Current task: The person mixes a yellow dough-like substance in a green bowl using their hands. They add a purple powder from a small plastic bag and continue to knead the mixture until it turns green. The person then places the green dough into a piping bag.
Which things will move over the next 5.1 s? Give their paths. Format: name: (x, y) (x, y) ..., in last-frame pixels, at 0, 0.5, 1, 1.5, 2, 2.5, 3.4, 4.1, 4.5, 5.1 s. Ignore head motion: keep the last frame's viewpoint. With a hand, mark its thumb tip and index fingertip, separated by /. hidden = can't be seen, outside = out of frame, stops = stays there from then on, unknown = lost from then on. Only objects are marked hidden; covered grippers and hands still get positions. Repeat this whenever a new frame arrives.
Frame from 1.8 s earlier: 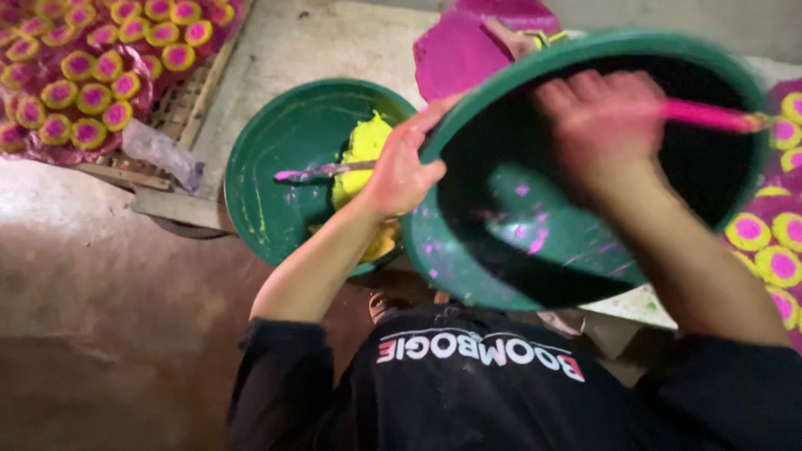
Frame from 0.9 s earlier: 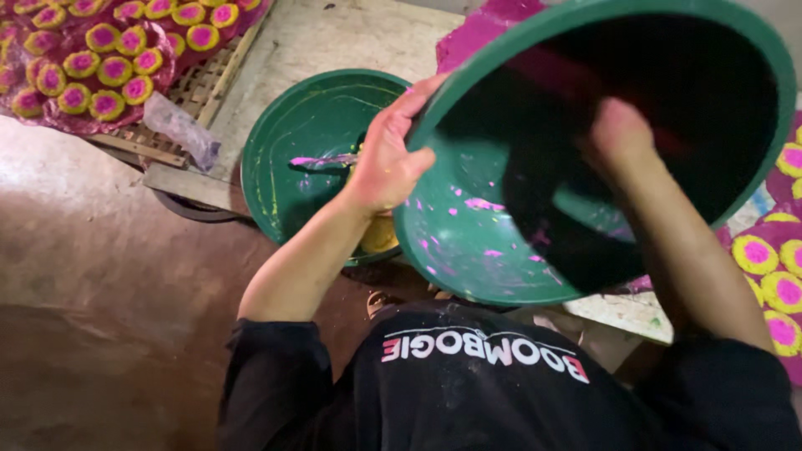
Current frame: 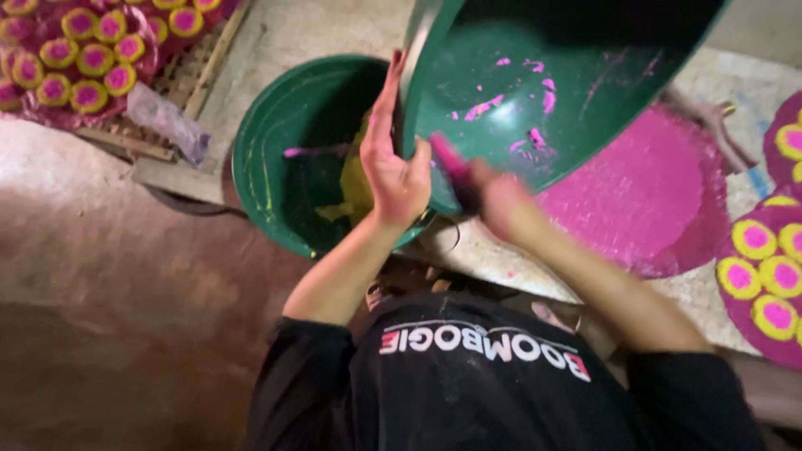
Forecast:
green plastic basin with pink smears: (551, 69) (584, 78) (596, 34) (606, 56) (658, 53) (671, 69) (599, 74) (525, 113) hidden hidden
pink spatula: (474, 183) (560, 137) (643, 93) (593, 126) (619, 145) (623, 158) (623, 145) (528, 159) (408, 123) (147, 90)
left hand: (419, 138)/(402, 73) (404, 146)/(394, 71) (403, 141)/(383, 64) (415, 127)/(402, 58) (432, 140)/(424, 71) (445, 146)/(442, 72) (417, 141)/(410, 68) (378, 141)/(355, 74) (155, 240)/(49, 194) outside
right hand: (477, 197)/(469, 186) (656, 57)/(668, 18) (626, 86)/(654, 38) (577, 126)/(579, 110) (548, 142)/(577, 143) (537, 152)/(560, 147) (567, 149)/(588, 137) (542, 140)/(558, 124) (418, 119)/(429, 65) (230, 84)/(195, 42)

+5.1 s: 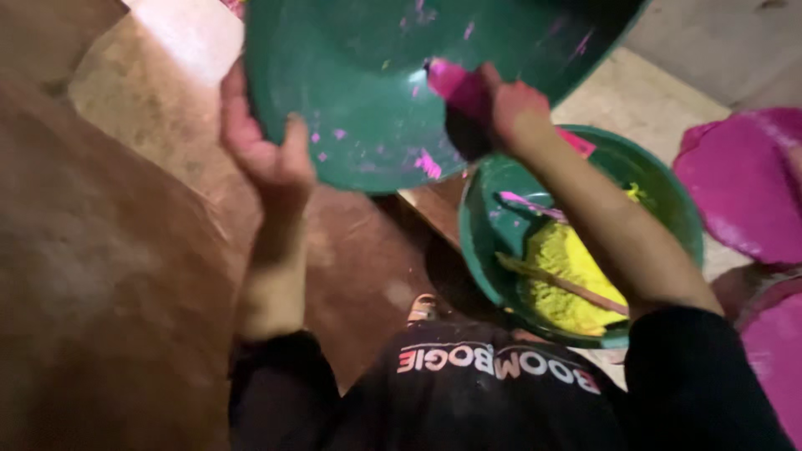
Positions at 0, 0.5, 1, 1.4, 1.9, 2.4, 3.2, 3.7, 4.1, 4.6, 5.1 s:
green plastic basin with pink smears: (426, 56) outside (523, 35) (606, 40) (736, 132) (765, 213) stops
green mixing bowl with yellow smears: (579, 238) (579, 238) (579, 238) (579, 238) (579, 238) (579, 238) (591, 265) (600, 261) stops
pink spatula: (495, 103) (575, 119) (654, 136) outside outside outside stops
wooden stick with pink tip: (536, 208) (536, 208) (536, 208) (536, 208) (536, 208) (536, 208) outside outside stops
wooden stick with yellow-coated tip: (564, 286) (564, 286) (564, 286) (564, 286) (564, 286) (564, 286) (564, 286) (581, 308) (612, 262) (652, 201) (652, 201)
large yellow dough mass: (576, 276) (576, 276) (576, 276) (576, 276) (576, 276) (576, 276) (576, 276) (576, 276) (576, 276) (576, 276) (613, 285)
left hand: (291, 123)/(262, 66) (405, 49)/(438, 41) (455, 59)/(448, 7) (556, 58)/(569, 1) (642, 114)/(631, 86) (585, 173)/(595, 146) (501, 256)/(505, 214) (491, 255)/(501, 211) (495, 243)/(488, 208) (492, 235)/(492, 196) (493, 242)/(488, 206)
right hand: (495, 112)/(488, 72) (515, 54)/(512, 35) (651, 182)/(678, 149) (783, 432)/outside outside (666, 278)/(658, 262) outside (641, 325)/(629, 306) unknown

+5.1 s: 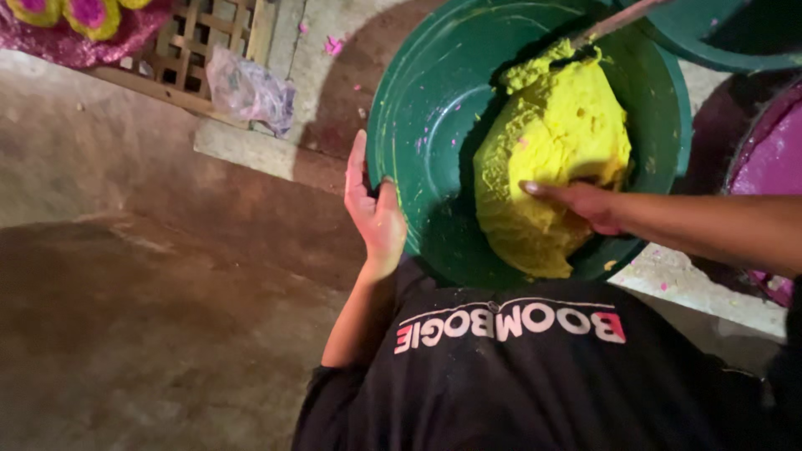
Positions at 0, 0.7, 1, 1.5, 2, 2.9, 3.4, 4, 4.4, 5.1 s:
green mixing bowl with yellow smears: (529, 135) (512, 154) (519, 144) (516, 144) (520, 141) (520, 146) (524, 138) (516, 136) (503, 138) (499, 143)
large yellow dough mass: (551, 163) (654, 188) (575, 147) (563, 163) (543, 148) (535, 172) (530, 150) (540, 147) stops
small yellow dough lump: hidden hidden hidden hidden hidden hidden hidden (701, 89) outside outside
left hand: (388, 181)/(363, 132) (383, 186)/(358, 139) (383, 191)/(358, 137) (379, 184)/(352, 135) (381, 185)/(357, 134) (380, 185)/(356, 137) (380, 175)/(356, 129) (376, 168)/(356, 126) (374, 161)/(348, 116) (372, 162)/(348, 118)
right hand: (532, 187)/(525, 200) (632, 213)/(582, 215) outside (555, 242)/(521, 213) (573, 152)/(583, 121) (506, 222)/(482, 201) (475, 188)/(469, 178) (685, 105)/(652, 107) outside outside

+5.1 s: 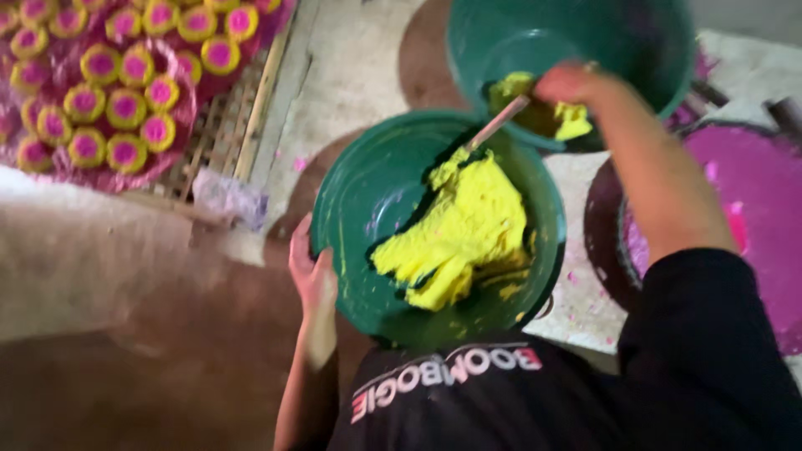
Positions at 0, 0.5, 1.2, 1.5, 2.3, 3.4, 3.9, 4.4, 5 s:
green mixing bowl with yellow smears: (437, 231) (444, 215) (437, 215) (436, 217) (421, 229) (448, 248) stops
wooden stick with yellow-coated tip: (485, 133) (487, 138) (490, 149) (490, 149) (490, 149) (464, 140) (422, 164) (519, 98) (610, 38)
large yellow dough mass: (457, 228) (457, 228) (457, 228) (462, 223) (469, 248) stops
left hand: (330, 248)/(311, 215) (329, 229)/(316, 190) (328, 217)/(317, 182) (325, 222)/(314, 186) (315, 223)/(303, 188) (463, 109)/(463, 97) (418, 128)/(424, 126) (208, 32)/(193, 34) (616, 9)/(618, 9)

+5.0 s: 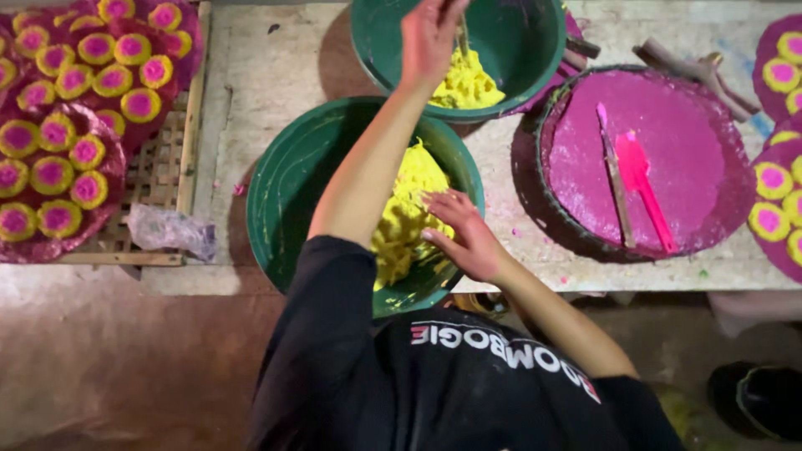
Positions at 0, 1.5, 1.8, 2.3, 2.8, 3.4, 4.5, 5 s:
wooden stick with yellow-coated tip: (464, 35) hidden hidden (431, 97) stops
small clear plastic bag of powder: (172, 231) (172, 231) (172, 231) (194, 242) (296, 234) (379, 235) (373, 235) (371, 246)
left hand: (457, 11)/(460, 11) (336, 239)/(334, 224) (230, 279)/(186, 288) (236, 250)/(212, 246) (312, 238)/(297, 224) (344, 234)/(340, 214) (366, 261)/(373, 227) (374, 261)/(373, 230)
right hand: (429, 236)/(427, 206) (457, 205)/(455, 200) (425, 209)/(420, 176) (429, 218)/(435, 193) (416, 238)/(416, 217) (433, 224)/(426, 220) (429, 222)/(410, 218) (404, 240)/(389, 235)

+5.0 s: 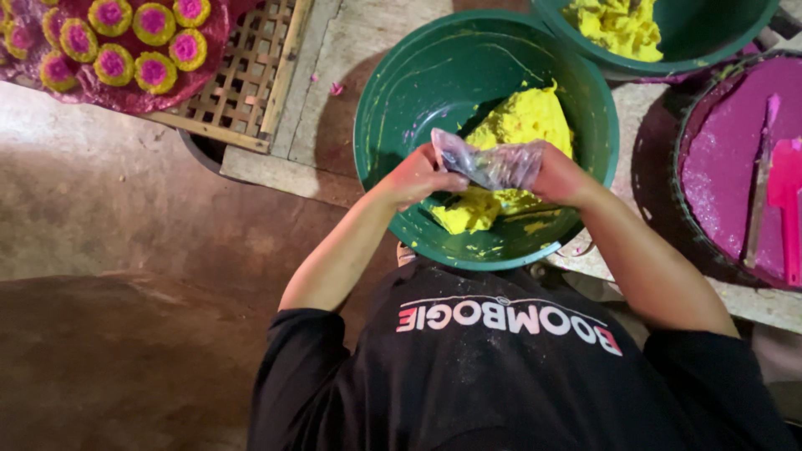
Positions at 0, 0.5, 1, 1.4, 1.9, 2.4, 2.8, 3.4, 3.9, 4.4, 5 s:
small clear plastic bag of powder: (489, 163) (480, 149) (464, 110) (401, 108) (350, 121) (351, 135) (387, 125) (403, 121) (442, 131) (491, 154) (484, 161)
left hand: (462, 185)/(471, 154) (467, 165)/(471, 138) (456, 147)/(461, 126) (401, 143)/(403, 122) (347, 160)/(345, 132) (348, 169)/(346, 141) (379, 161)/(378, 135) (390, 160)/(390, 132) (428, 162)/(433, 139) (465, 187)/(477, 157) (465, 183)/(471, 151)
right hand: (502, 174)/(487, 164) (490, 162)/(491, 153) (505, 125)/(508, 111) (560, 105)/(578, 93) (565, 103)/(565, 92) (565, 142)/(535, 130) (552, 159)/(563, 112) (566, 118)/(573, 95) (589, 123)/(581, 100) (511, 167)/(501, 156) (491, 178)/(483, 161)

